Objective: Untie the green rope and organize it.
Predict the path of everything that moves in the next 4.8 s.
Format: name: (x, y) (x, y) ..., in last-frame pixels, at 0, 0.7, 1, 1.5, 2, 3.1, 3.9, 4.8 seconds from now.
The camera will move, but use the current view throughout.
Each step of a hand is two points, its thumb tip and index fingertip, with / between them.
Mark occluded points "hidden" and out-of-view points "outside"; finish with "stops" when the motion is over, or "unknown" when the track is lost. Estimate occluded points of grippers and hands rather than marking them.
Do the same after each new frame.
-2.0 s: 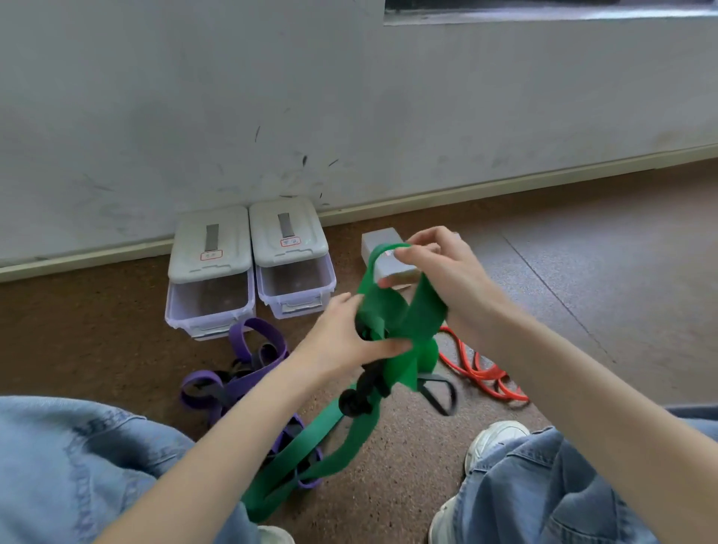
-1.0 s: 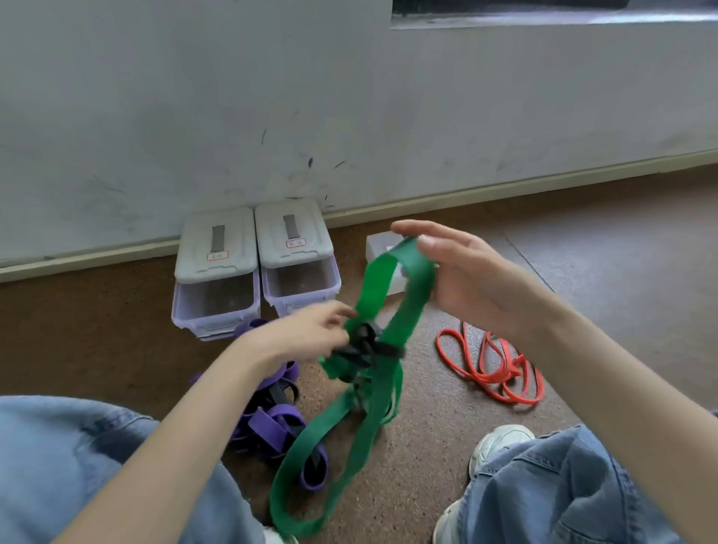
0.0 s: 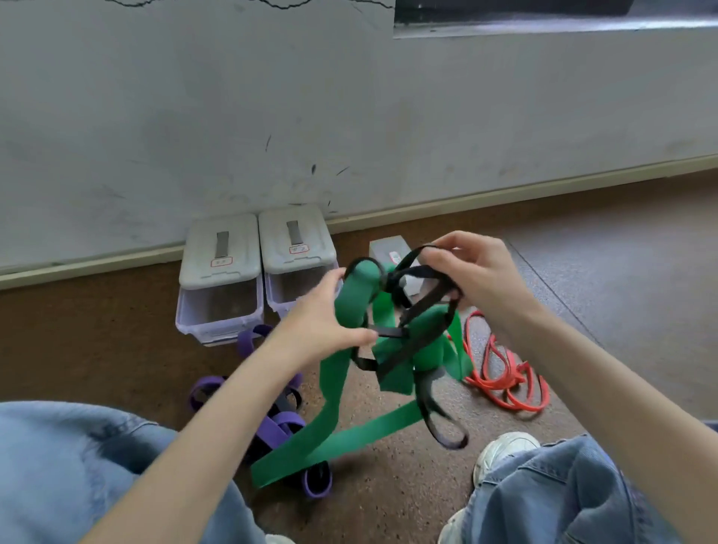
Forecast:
wide green resistance band: (365, 342) (387, 375) (350, 352) (351, 354) (339, 322) (377, 370) (356, 384) (361, 379)
thin black resistance band: (413, 320) (432, 279) (387, 319) (405, 313) (377, 265) (389, 336) (355, 333) (345, 363)
left hand: (384, 332)/(356, 276) (400, 322)/(406, 315) (354, 283)/(366, 292) (387, 272)/(374, 271) (330, 239)/(334, 246) (349, 338)/(342, 350) (356, 269)/(364, 266) (333, 321)/(336, 319)
right hand: (422, 249)/(422, 258) (461, 202)/(446, 217) (424, 255)/(429, 247) (397, 297)/(404, 276) (441, 267)/(434, 235) (419, 253)/(421, 267) (396, 302)/(398, 309) (411, 361)/(407, 357)

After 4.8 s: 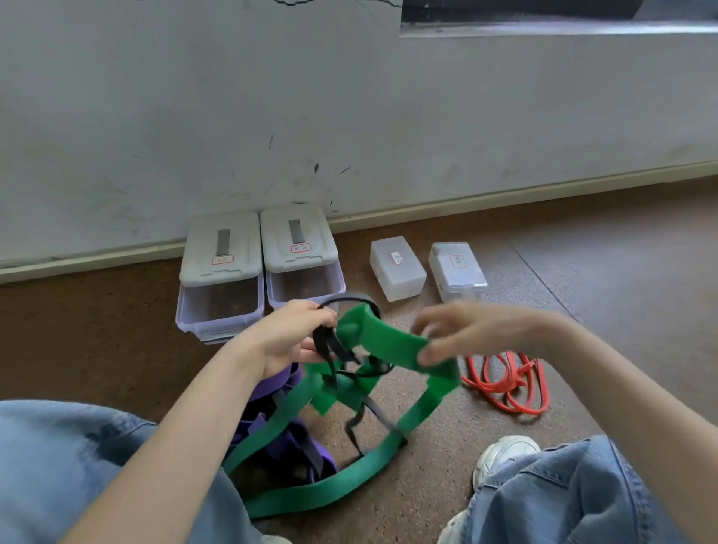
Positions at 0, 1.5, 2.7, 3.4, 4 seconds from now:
wide green resistance band: (365, 381) (382, 400) (379, 383) (384, 352) (407, 350)
thin black resistance band: (350, 365) (396, 421) (348, 460) (348, 460) (367, 456)
left hand: (337, 321)/(340, 320) (367, 264)/(359, 268) (394, 337)/(409, 309) (389, 353)/(395, 342) (384, 279)/(397, 272)
right hand: (415, 364)/(411, 360) (443, 239)/(424, 258) (399, 283)/(384, 276) (419, 258)/(406, 255) (406, 274)/(393, 261)

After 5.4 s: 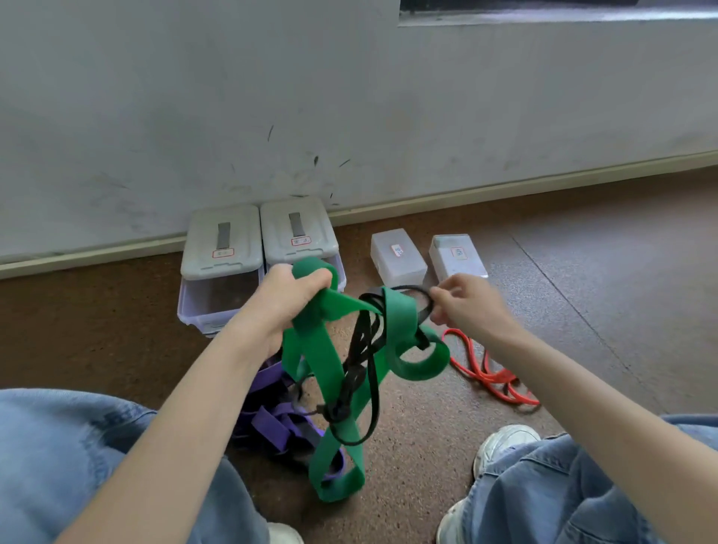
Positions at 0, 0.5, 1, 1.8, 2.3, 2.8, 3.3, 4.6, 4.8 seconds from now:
wide green resistance band: (331, 365) (323, 352) (325, 341) (352, 332) (352, 338) (377, 369) (365, 365) (373, 396) (386, 395)
thin black resistance band: (365, 353) (360, 390) (346, 364) (353, 376) (382, 392) (409, 405) (377, 356) (429, 316) (416, 367)
left hand: (328, 280)/(326, 285) (335, 254)/(341, 245) (345, 262)/(346, 254) (396, 264)/(406, 282) (376, 269)/(381, 278) (399, 322)/(406, 313) (332, 360)/(330, 352) (317, 325)/(331, 327) (342, 285)/(356, 289)
right hand: (426, 291)/(426, 298) (388, 346)/(380, 333) (387, 345)/(371, 298) (380, 340)/(365, 319) (389, 365)/(355, 325) (393, 293)/(382, 298) (430, 277)/(423, 273) (447, 256)/(445, 264) (426, 328)/(432, 333)

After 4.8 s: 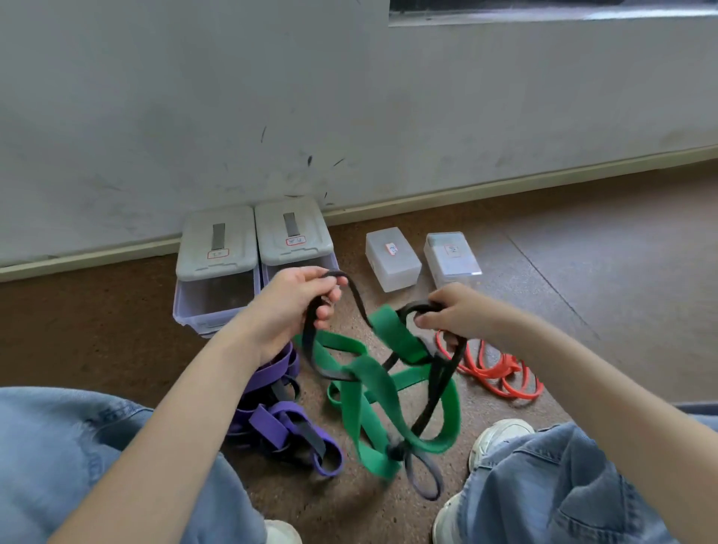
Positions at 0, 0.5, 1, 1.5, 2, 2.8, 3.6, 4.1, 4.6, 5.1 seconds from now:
wide green resistance band: (379, 390) (370, 400) (396, 386) (379, 391) (379, 391) (389, 359) (372, 337) (382, 357) (382, 337) (395, 357)
thin black resistance band: (404, 359) (368, 350) (395, 324) (397, 323) (368, 299) (392, 319) (364, 338) (345, 372) (361, 377) (355, 404)
left hand: (333, 282)/(347, 286) (365, 280)/(380, 286) (352, 249)/(372, 266) (326, 268)/(311, 255) (370, 300)/(378, 311) (398, 320)/(385, 285) (401, 259)/(379, 253) (360, 341)/(351, 324) (370, 348)/(396, 311) (397, 359)/(404, 303)
right hand: (417, 324)/(424, 328) (386, 307)/(388, 319) (405, 261)/(404, 296) (394, 266)/(374, 280) (418, 239)/(393, 252) (402, 249)/(395, 266) (400, 307)/(418, 336) (390, 319)/(377, 303) (401, 272)/(394, 261) (390, 292)/(379, 278)

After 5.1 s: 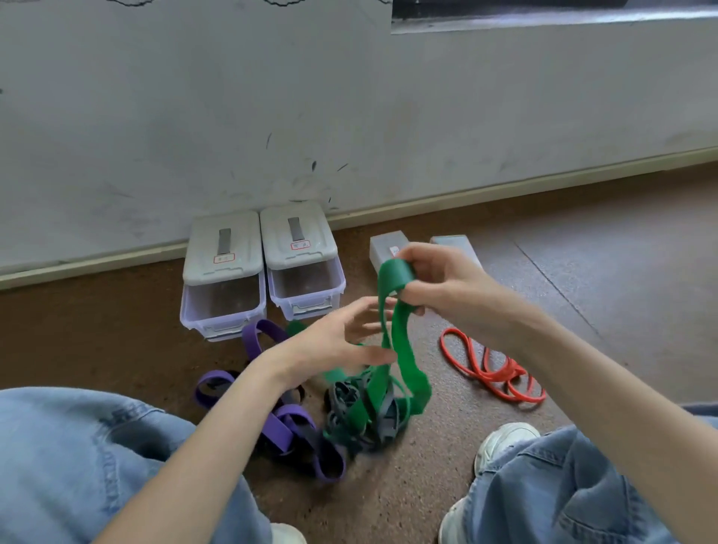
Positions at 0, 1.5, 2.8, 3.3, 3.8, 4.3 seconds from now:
wide green resistance band: (398, 359) (414, 290) (439, 329) (418, 290) (415, 318) (408, 280)
thin black resistance band: (365, 413) (365, 413) (372, 380) (360, 385) (355, 416) (355, 416)
left hand: (400, 362)/(408, 306) (427, 331)/(423, 323) (374, 370)/(357, 388) (383, 283)/(388, 262) (387, 327)/(397, 309) (417, 360)/(415, 343)
right hand: (393, 295)/(382, 281) (432, 209)/(414, 213) (438, 275)/(444, 272) (428, 232)/(430, 231) (406, 268)/(390, 268) (441, 186)/(411, 183)

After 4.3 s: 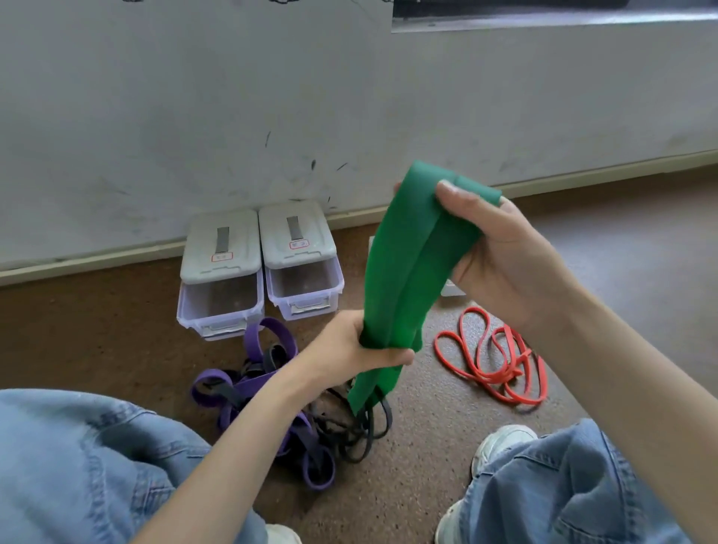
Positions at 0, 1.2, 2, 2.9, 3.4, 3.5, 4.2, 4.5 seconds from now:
wide green resistance band: (406, 280) (379, 328) (359, 355) (360, 369) stops
thin black resistance band: (357, 424) (360, 465) (388, 475) (388, 402) (382, 396) (386, 387) (380, 356) (371, 338)
left hand: (414, 361)/(413, 344) (397, 385)/(406, 401) (337, 392)/(327, 387) (392, 407)/(396, 403) (301, 373)/(303, 382) (316, 380)/(298, 368) (369, 344)/(369, 355) (362, 292)/(353, 311)
right hand: (441, 185)/(410, 181) (398, 222)/(386, 237) (379, 328)/(389, 332) (399, 340)/(400, 343) (407, 361)/(408, 356) (405, 349)/(399, 343) (410, 319)/(405, 310) (432, 358)/(413, 343)

